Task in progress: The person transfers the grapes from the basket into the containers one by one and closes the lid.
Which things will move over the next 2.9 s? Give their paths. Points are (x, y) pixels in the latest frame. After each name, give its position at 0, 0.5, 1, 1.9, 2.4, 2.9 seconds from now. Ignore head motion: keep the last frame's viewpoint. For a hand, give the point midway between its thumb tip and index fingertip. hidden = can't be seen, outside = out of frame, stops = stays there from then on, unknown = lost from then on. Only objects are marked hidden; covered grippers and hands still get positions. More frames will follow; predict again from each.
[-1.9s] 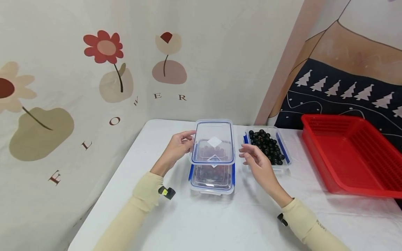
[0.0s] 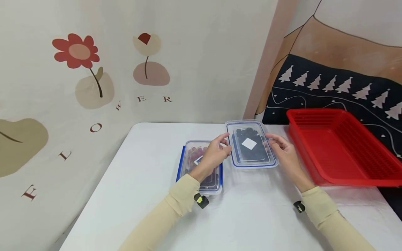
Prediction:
clear plastic lid with blue rim: (250, 144) (256, 140) (263, 126) (259, 132) (254, 140) (255, 141)
left hand: (225, 141) (231, 142) (237, 132) (237, 132) (235, 142) (236, 144)
right hand: (263, 137) (272, 134) (280, 126) (278, 132) (266, 140) (267, 141)

